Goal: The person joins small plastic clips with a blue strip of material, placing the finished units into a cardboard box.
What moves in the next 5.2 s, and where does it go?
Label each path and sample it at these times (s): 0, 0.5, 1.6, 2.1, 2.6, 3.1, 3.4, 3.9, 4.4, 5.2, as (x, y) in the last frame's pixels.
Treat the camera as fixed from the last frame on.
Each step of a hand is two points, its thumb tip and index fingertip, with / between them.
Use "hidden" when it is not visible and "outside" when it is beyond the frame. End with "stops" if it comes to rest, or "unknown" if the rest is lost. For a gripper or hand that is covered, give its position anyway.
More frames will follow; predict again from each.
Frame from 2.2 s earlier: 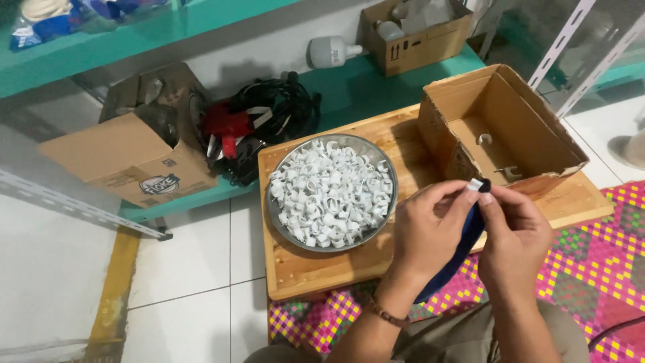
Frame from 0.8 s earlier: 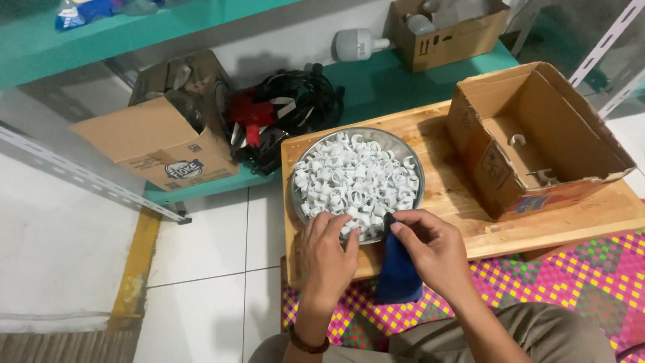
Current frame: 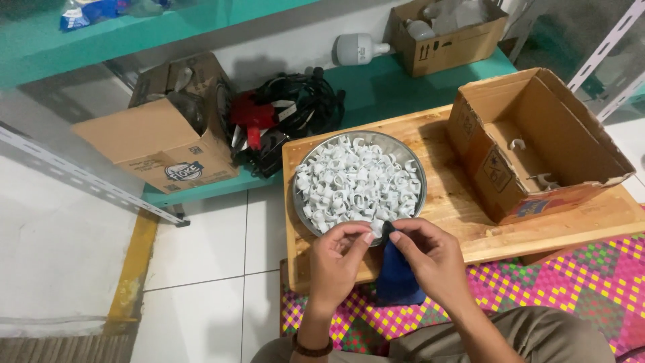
small white plastic clip: (375, 231) (385, 221) stops
left hand: (370, 238)/(371, 232) (378, 226)/(381, 216) (376, 225)/(381, 213) (376, 226)/(385, 214) (374, 225)/(384, 213) (377, 222)/(381, 214) (386, 229)/(383, 209) (388, 230)/(384, 209) (380, 226)/(387, 209) (379, 228)/(389, 209)
right hand: (395, 238)/(391, 231) (406, 230)/(403, 221) (399, 236)/(397, 229) (400, 231)/(398, 225) (397, 235)/(395, 229) (397, 235)/(397, 228) (396, 237)/(396, 229) (393, 237)/(394, 231) (400, 231)/(397, 225) (397, 227)/(396, 219)

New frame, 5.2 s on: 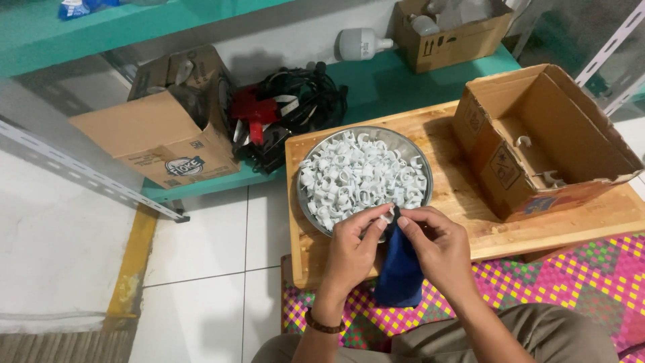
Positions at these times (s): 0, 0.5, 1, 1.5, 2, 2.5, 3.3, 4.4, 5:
right hand: (400, 222)/(399, 214) (401, 226)/(400, 220) (396, 231)/(395, 221) (401, 233)/(402, 223) (406, 228)/(408, 219) (403, 234)/(401, 219) (404, 232)/(403, 223) (402, 234)/(390, 224) (408, 235)/(401, 219)

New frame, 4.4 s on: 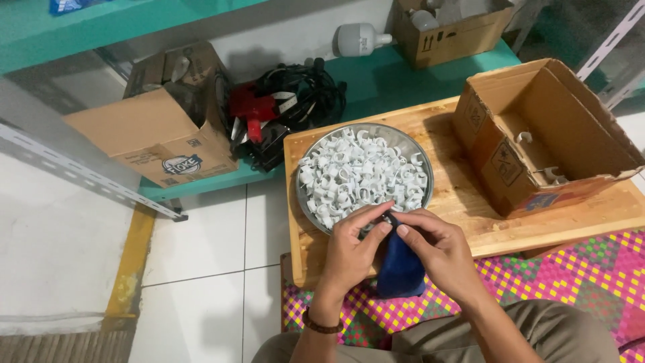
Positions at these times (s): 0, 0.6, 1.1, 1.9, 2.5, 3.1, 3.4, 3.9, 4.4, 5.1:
blue cloth strip: (401, 262) (400, 267) (407, 264) (403, 270) (404, 264) (405, 261) (446, 248) (538, 229) (486, 234) (392, 262)
small white plastic clip: (388, 216) (388, 218) (391, 213) (389, 213) (389, 218) (396, 211) (456, 190) (557, 153) hidden hidden
left hand: (388, 227)/(394, 205) (389, 227)/(394, 207) (384, 218)/(392, 209) (383, 217)/(390, 209) (383, 217)/(391, 208) (386, 219)/(388, 209) (444, 199)/(443, 195) (554, 158)/(549, 159) (478, 196)/(481, 185) (363, 214)/(358, 212)
right hand: (401, 231)/(389, 221) (407, 231)/(400, 216) (418, 219)/(412, 210) (396, 236)/(391, 221) (401, 232)/(402, 222) (425, 224)/(424, 214) (485, 214)/(496, 204) (577, 183)/(584, 176) (491, 205)/(494, 193) (403, 230)/(403, 220)

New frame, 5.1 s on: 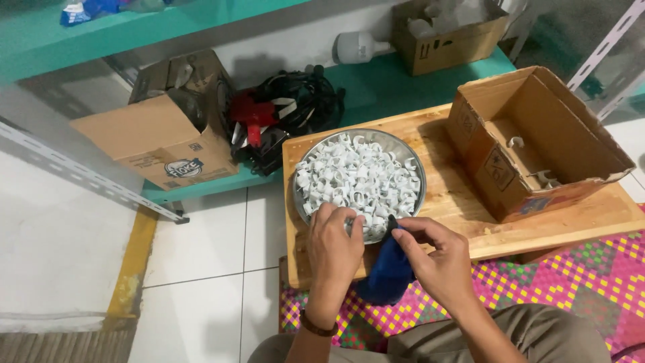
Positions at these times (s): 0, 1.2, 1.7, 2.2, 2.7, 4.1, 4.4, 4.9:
left hand: (360, 220)/(355, 219) (373, 223)/(379, 209) (379, 227)/(385, 212) (374, 224)/(383, 211) (376, 226)/(384, 210) (371, 225)/(382, 209) (372, 226)/(382, 211) (378, 226)/(378, 203)

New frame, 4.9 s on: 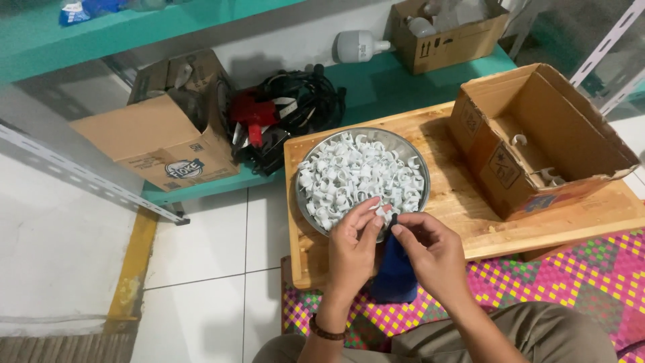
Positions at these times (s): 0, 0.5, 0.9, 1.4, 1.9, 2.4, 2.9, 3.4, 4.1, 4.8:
small white plastic clip: (383, 212) (384, 213) (386, 214) (383, 217) (385, 216) (389, 216) (389, 223) (392, 221) (387, 221) (387, 224)
left hand: (381, 223)/(381, 201) (385, 225)/(384, 207) (382, 224)/(387, 203) (387, 228)/(386, 201) (390, 232)/(391, 206) (388, 228)/(389, 212) (382, 224)/(388, 217) (381, 229)/(394, 211) stops

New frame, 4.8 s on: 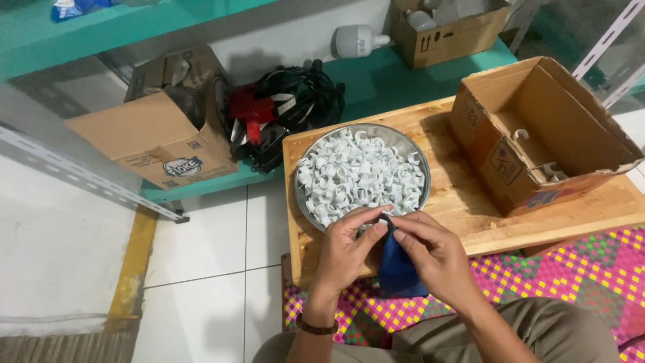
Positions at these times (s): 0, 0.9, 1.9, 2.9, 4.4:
left hand: (386, 227)/(391, 210) (375, 218)/(389, 208) (386, 220)/(386, 203) (382, 223)/(383, 206) (393, 221)/(389, 208)
right hand: (399, 238)/(387, 225) (408, 222)/(401, 211) (402, 219)/(395, 211) (395, 230)/(385, 224) (413, 226)/(410, 217)

